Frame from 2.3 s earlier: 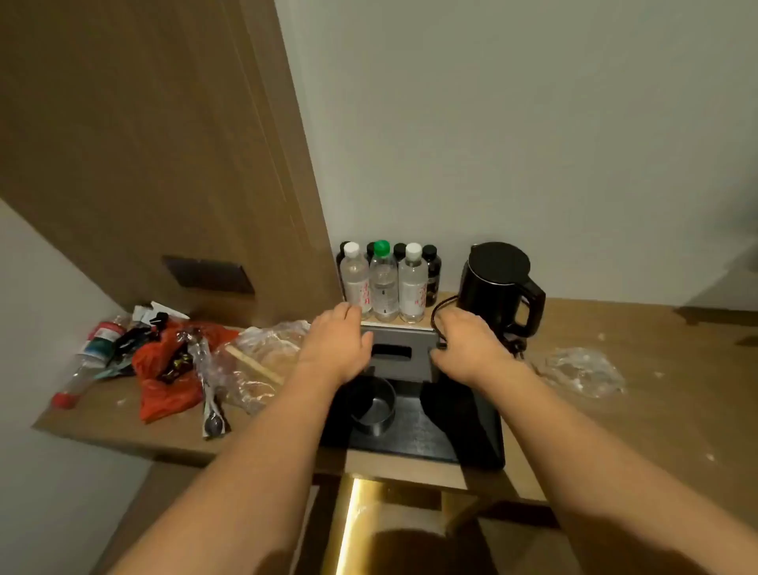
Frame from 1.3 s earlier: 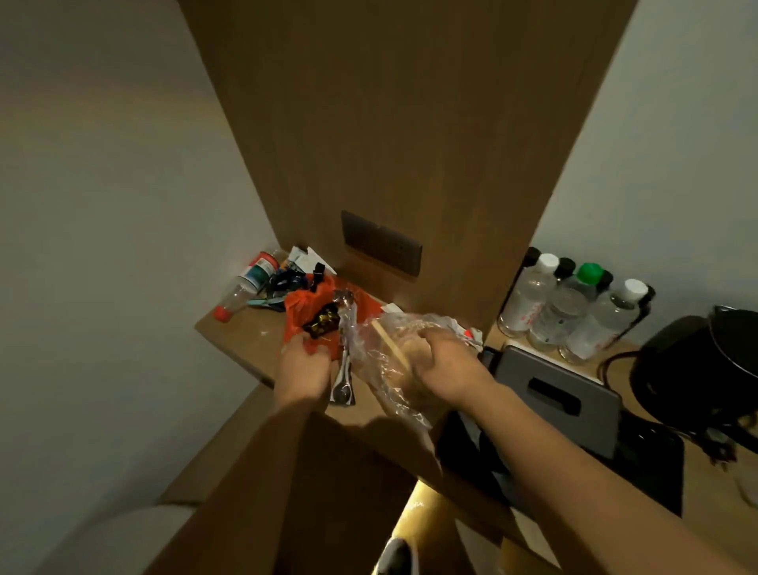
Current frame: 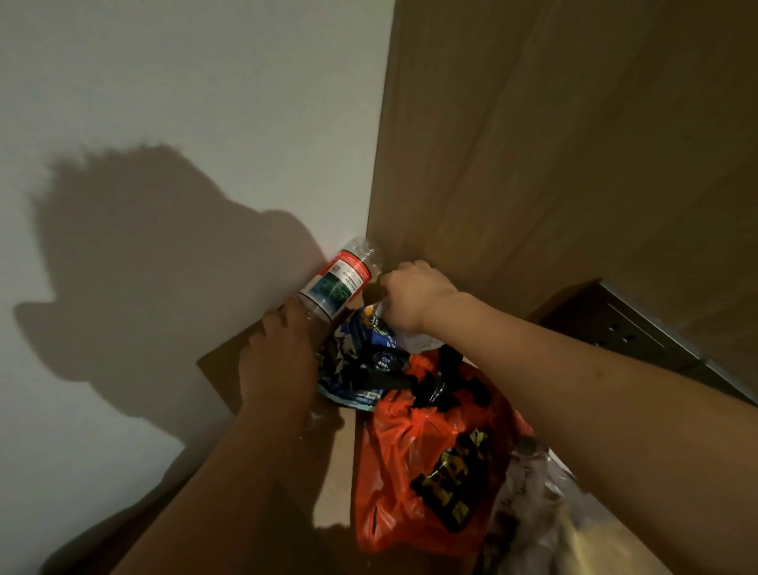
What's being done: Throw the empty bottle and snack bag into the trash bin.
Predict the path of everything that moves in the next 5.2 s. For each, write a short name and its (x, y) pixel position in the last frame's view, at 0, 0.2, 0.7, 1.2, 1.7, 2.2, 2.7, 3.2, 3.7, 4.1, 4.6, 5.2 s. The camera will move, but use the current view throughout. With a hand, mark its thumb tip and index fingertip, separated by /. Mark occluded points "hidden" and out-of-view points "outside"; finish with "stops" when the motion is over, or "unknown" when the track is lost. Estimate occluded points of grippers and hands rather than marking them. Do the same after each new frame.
empty plastic bottle with red cap: (332, 290) (324, 294) (292, 234) (744, 412) hidden hidden hidden hidden hidden hidden hidden hidden
blue snack bag: (359, 356) (358, 345) (346, 300) (703, 528) hidden hidden hidden hidden hidden hidden hidden hidden
left hand: (308, 354)/(290, 303) (298, 339)/(278, 318) (263, 322)/(214, 261) (736, 545)/(514, 344) unknown
right hand: (386, 303)/(388, 289) (384, 290)/(385, 280) (420, 265)/(416, 252) outside unknown

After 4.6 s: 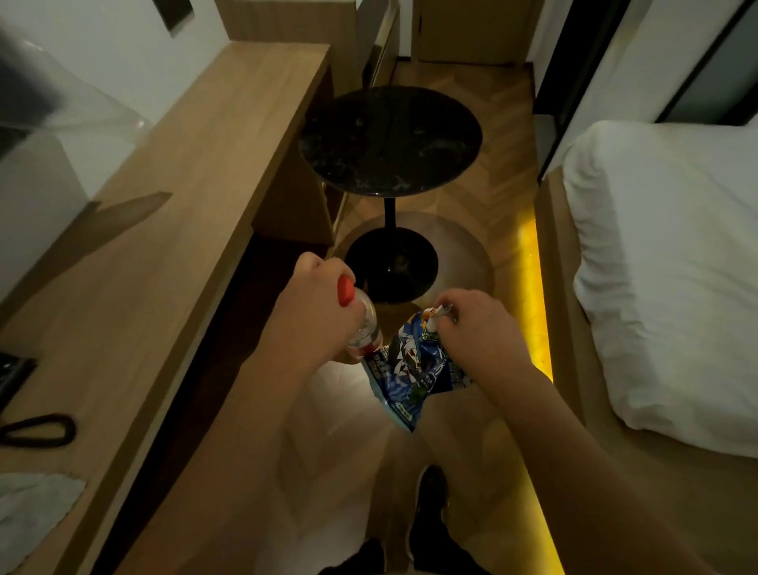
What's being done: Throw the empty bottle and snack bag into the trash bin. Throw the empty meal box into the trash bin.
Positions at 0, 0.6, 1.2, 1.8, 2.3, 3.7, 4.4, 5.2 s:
empty plastic bottle with red cap: (362, 325) (386, 208) (332, 163) (306, 218) (317, 270) (329, 304) (314, 294) (314, 294)
blue snack bag: (411, 365) (425, 248) (369, 191) (330, 229) (327, 269) (333, 292) stops
left hand: (359, 296)/(354, 271) (385, 189)/(373, 173) (328, 149)/(316, 141) (299, 214)/(289, 210) (310, 269)/(302, 263) (316, 294)/(309, 288) (252, 198)/(241, 197) (159, 296)/(140, 307)
right hand: (442, 306)/(434, 298) (444, 209)/(439, 210) (385, 171)/(389, 175) (337, 215)/(335, 218) (333, 267)/(328, 265) (334, 283)/(327, 281) (292, 189)/(277, 182) (206, 251)/(179, 257)

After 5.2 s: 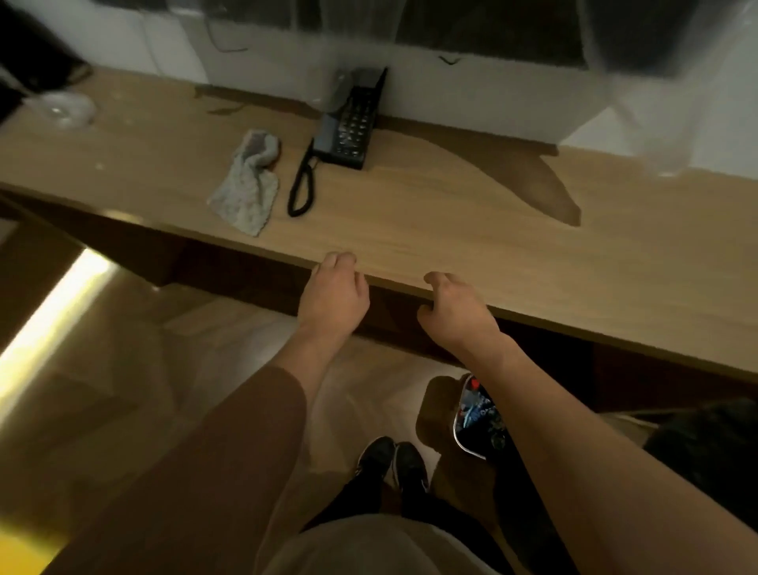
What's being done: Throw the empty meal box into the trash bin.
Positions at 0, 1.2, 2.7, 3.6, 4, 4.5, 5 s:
left hand: (358, 269)/(353, 252) outside outside outside outside outside outside
right hand: (428, 305)/(425, 274) outside outside outside outside outside outside

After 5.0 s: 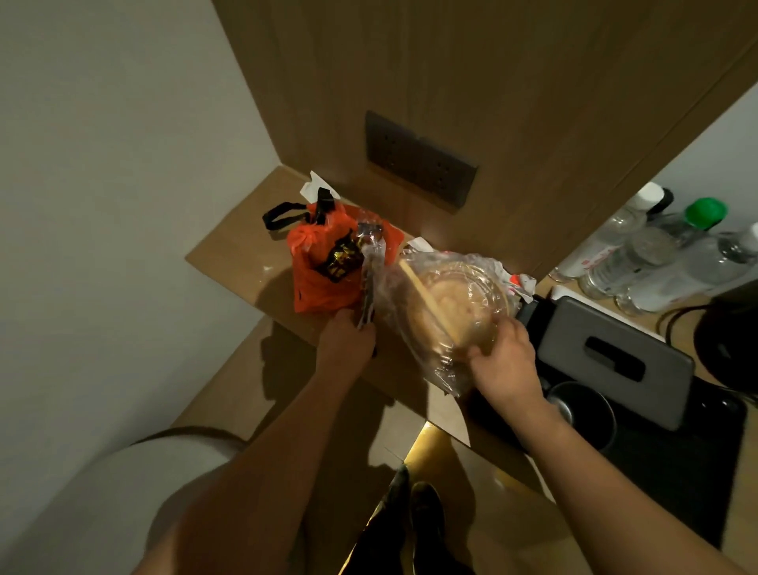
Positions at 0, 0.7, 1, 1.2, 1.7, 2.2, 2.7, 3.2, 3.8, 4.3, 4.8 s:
round meal box in clear plastic bag: (451, 311) (447, 309) (451, 325) (468, 354) (475, 385) (478, 354) (490, 327) (691, 398) outside hidden hidden
left hand: (366, 324)/(361, 324) (351, 311)/(353, 300) (327, 284)/(331, 283) (331, 268)/(338, 260) (424, 266)/(430, 254) (430, 287)/(430, 289) (445, 281)/(448, 296) (646, 327)/(628, 362) outside unknown
right hand: (468, 347)/(493, 315) (483, 331)/(503, 327) (500, 334)/(507, 319) (524, 343)/(527, 321) (533, 362)/(531, 344) (557, 341)/(550, 325) (582, 319)/(579, 302) outside outside unknown

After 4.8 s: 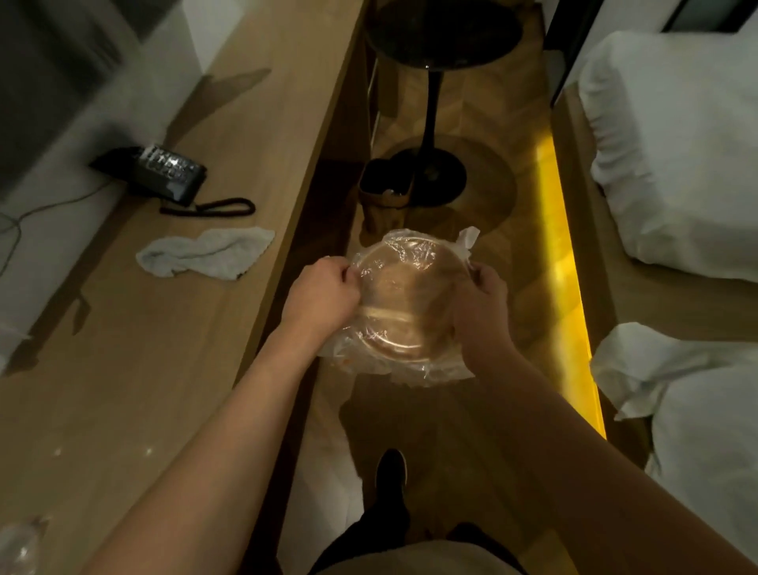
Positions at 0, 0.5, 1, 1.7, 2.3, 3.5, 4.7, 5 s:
round meal box in clear plastic bag: (410, 300) (452, 163) (466, 83) (459, 25) (434, 4) (379, 160) (392, 194) (390, 164)
left hand: (353, 265)/(359, 281) (407, 140)/(408, 160) (424, 62)/(425, 80) (430, 7)/(432, 22) outside/(406, 11) (362, 153)/(365, 159) (386, 191)/(384, 194) (378, 140)/(373, 142)
right hand: (457, 275)/(453, 261) (486, 146)/(484, 151) (496, 78)/(491, 74) (488, 19)/(487, 21) outside (381, 159)/(378, 157) (391, 185)/(391, 188) (390, 137)/(382, 135)

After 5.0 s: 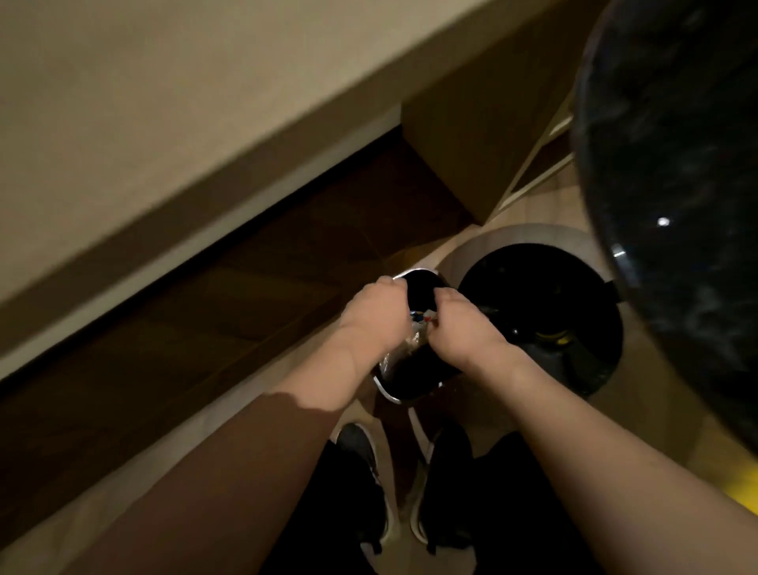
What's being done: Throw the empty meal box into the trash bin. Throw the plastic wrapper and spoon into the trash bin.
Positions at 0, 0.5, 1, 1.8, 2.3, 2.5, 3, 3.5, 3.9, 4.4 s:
left hand: (401, 304)/(398, 291) outside unknown
right hand: (430, 323)/(432, 291) (392, 50)/outside unknown

